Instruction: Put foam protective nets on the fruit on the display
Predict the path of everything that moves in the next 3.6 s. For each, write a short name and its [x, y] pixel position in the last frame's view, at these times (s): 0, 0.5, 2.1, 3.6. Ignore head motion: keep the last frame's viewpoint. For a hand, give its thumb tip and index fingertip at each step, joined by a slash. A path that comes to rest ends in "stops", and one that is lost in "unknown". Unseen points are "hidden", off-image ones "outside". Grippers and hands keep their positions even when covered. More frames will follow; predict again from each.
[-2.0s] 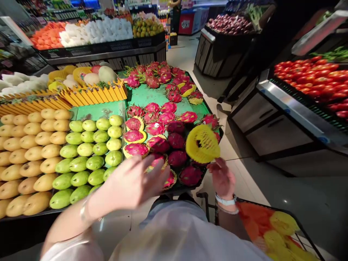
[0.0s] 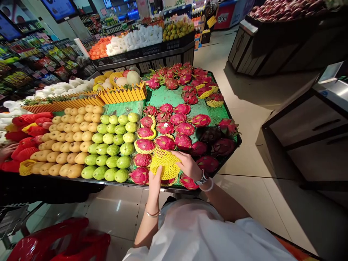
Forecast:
left hand: [161, 164]/[157, 155] [159, 171]/[163, 166] [155, 174]/[156, 159] [158, 165]/[162, 156]

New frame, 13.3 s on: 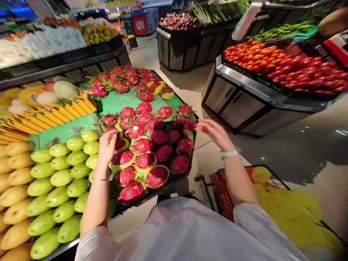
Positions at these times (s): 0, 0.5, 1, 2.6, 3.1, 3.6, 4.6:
yellow foam net: hidden hidden [296, 211] [190, 205] [195, 203] [190, 197] [173, 195]
pink dragon fruit: hidden hidden hidden [184, 167] [184, 167] [184, 168] [185, 158]
left hand: [116, 136]/[118, 133] [174, 170]/[174, 166] [183, 170]/[183, 167] [174, 193]/[182, 187] [183, 189]/[185, 186] [178, 189]/[182, 186] [162, 192]/[165, 185]
right hand: [205, 129]/[200, 123] [271, 192]/[276, 196] [299, 197]/[302, 202] [208, 219]/[198, 215] [196, 212]/[186, 207] [191, 177]/[183, 172] [190, 169]/[181, 149]

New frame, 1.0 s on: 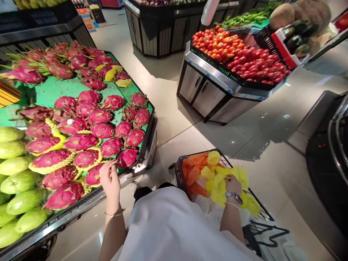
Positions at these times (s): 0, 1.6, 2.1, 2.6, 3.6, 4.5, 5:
yellow foam net: [220, 186] [107, 203] [124, 197] [124, 192] [108, 192] [125, 194] [120, 171]
pink dragon fruit: hidden [125, 162] [125, 162] [124, 162] [124, 152] [125, 183] [124, 161]
left hand: [113, 166]/[117, 162] [105, 191]/[118, 183] [124, 183]/[125, 180] [118, 185]/[122, 180] [101, 190]/[105, 182] [113, 183]/[119, 175] [102, 166]/[109, 160]
right hand: [225, 174]/[226, 177] [123, 212]/[115, 211] [126, 205]/[115, 203] [126, 172]/[115, 168] [123, 164]/[118, 144] [126, 184]/[122, 166] [125, 158]/[126, 152]

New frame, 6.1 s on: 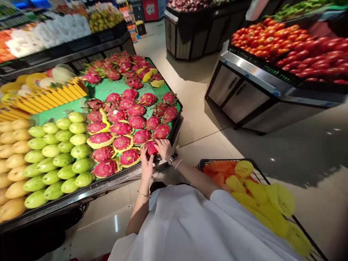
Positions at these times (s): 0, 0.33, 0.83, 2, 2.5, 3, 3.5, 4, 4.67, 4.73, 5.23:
yellow foam net: hidden hidden [242, 184] [153, 150] [160, 122] [173, 102] [159, 117] [146, 143] [142, 132] stops
left hand: [152, 154]/[148, 147] [152, 161]/[152, 155] [174, 162]/[178, 161] [142, 144]/[149, 139] [151, 122]/[146, 122] [171, 103]/[163, 106] [155, 121]/[153, 120] [130, 146]/[132, 145] [130, 138]/[131, 134] [128, 138]/[129, 134] [132, 135]/[137, 130]
right hand: [154, 146]/[154, 140] [218, 158]/[218, 154] [239, 175]/[241, 177] [157, 154]/[149, 148] [164, 126]/[159, 123] [177, 108]/[168, 104] [166, 118]/[158, 116] [153, 122]/[146, 120] [148, 125]/[142, 125] [147, 122]/[143, 125] [143, 114]/[137, 114]

